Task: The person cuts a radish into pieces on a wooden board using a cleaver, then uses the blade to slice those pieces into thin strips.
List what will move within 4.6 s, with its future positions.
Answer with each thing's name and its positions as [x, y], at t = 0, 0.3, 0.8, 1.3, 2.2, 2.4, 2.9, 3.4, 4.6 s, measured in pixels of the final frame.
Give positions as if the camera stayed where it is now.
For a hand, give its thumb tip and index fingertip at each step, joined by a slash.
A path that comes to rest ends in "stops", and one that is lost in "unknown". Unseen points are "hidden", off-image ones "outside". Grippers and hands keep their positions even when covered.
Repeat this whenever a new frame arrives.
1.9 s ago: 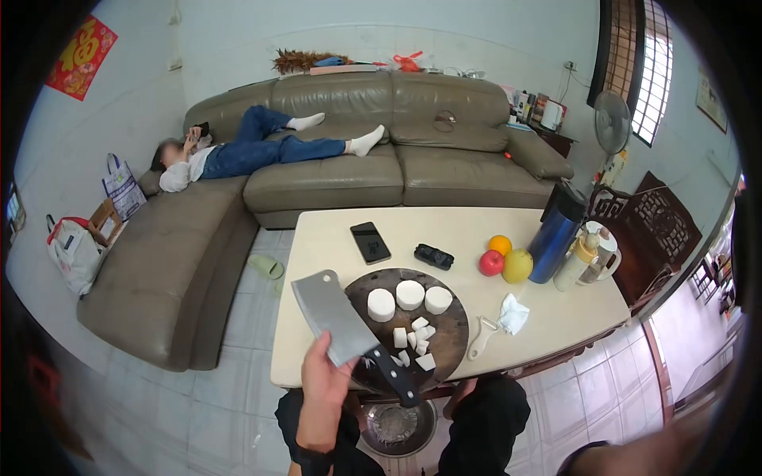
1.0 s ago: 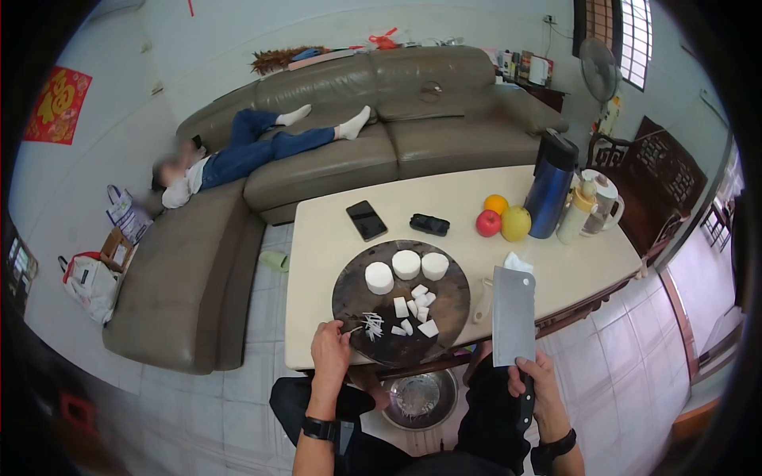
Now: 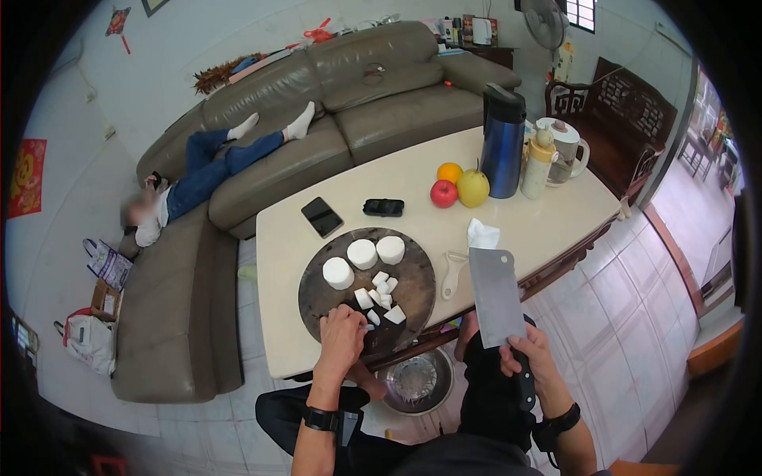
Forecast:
steel cleaver with black handle: [500, 309] [474, 318] [386, 352] [385, 355] [387, 355] [385, 355] [385, 352] [378, 350] [386, 356]
left hand: [364, 331]/[364, 322] [365, 349]/[367, 343] [366, 368]/[366, 350] stops
right hand: [512, 338]/[505, 334] [492, 354]/[488, 352] [433, 384]/[425, 368] [433, 390]/[422, 367] [429, 388]/[426, 371] [429, 386]/[427, 371] [430, 388]/[428, 372] [423, 384]/[421, 370] [436, 383]/[433, 371]

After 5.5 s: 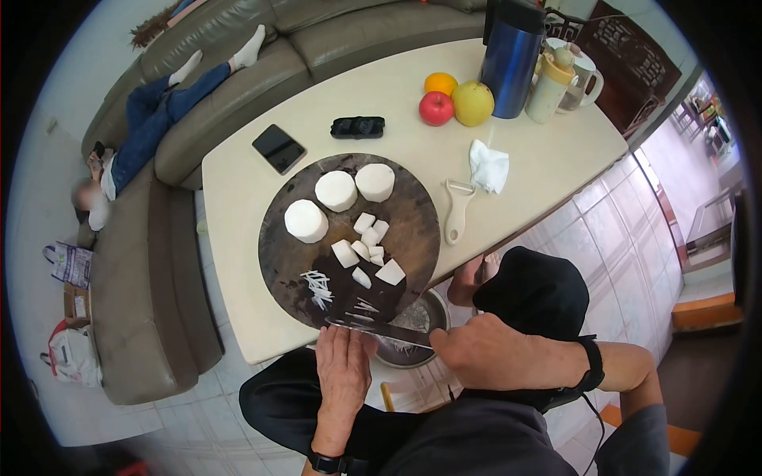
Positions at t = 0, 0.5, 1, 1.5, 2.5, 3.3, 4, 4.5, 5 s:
steel cleaver with black handle: [388, 333] [388, 328] [417, 314] [416, 315] [397, 331] [450, 305] [441, 314] [418, 327] [391, 325]
left hand: [360, 348]/[356, 326] [354, 347]/[352, 325] [355, 317]/[361, 304] [351, 312]/[351, 301] [310, 301]/[313, 288] [370, 290]/[361, 273] [359, 310]/[351, 301] [342, 326]/[324, 314] [348, 337]/[345, 320]
right hand: [454, 362]/[450, 347] [449, 359]/[448, 349] [460, 352]/[465, 350] [458, 359]/[465, 358] [433, 366]/[437, 377] [478, 348]/[483, 364] [468, 355]/[474, 370] [453, 364]/[460, 367] [450, 347]/[457, 342]

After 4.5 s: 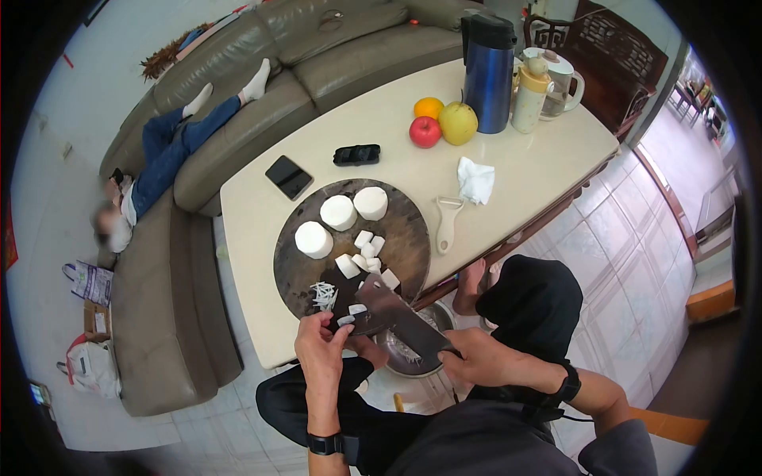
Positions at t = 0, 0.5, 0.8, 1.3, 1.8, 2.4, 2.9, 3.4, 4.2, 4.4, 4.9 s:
steel cleaver with black handle: [408, 325] [385, 324] [387, 322] [383, 331] [374, 331] [364, 333] [355, 332] [354, 331] [358, 328] [367, 331] [400, 325]
left hand: [346, 329]/[330, 318] [351, 339]/[347, 323] [349, 333]/[346, 317] [352, 347]/[350, 331] [357, 348]/[354, 333] [357, 351]/[353, 332] [359, 354]/[353, 334] [361, 357]/[352, 337] [351, 353]/[345, 337] [352, 350]/[345, 335] [346, 345]/[342, 328]
right hand: [440, 357]/[449, 361] [437, 342]/[443, 337] [450, 340]/[448, 331] [446, 351]/[440, 338] [440, 347]/[430, 333] [426, 348]/[423, 338] [415, 348]/[408, 334] [414, 345]/[410, 334] [418, 344]/[418, 338] [428, 347]/[425, 339] [457, 341]/[457, 335]

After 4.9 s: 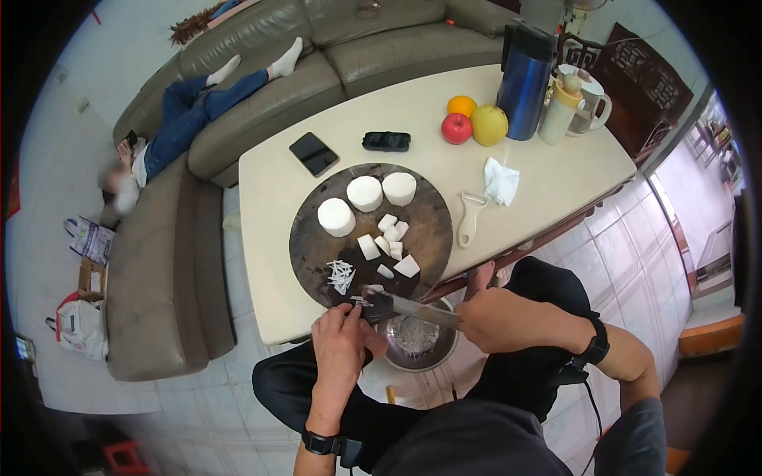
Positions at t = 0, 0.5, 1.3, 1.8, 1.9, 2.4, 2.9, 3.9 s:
steel cleaver with black handle: [419, 311] [440, 262] [404, 249] [397, 242] [398, 244] [403, 240] [409, 238] [412, 237]
left hand: [359, 327]/[357, 309] [360, 299]/[359, 296] [336, 253]/[334, 246] [311, 243]/[315, 240] [309, 248]/[312, 245] stops
right hand: [474, 332]/[474, 326] [481, 295]/[490, 307] [436, 280]/[436, 287] [428, 272]/[429, 279] [429, 273]/[430, 280] [433, 271]/[435, 277] [437, 271]/[438, 275] [441, 271]/[441, 273]

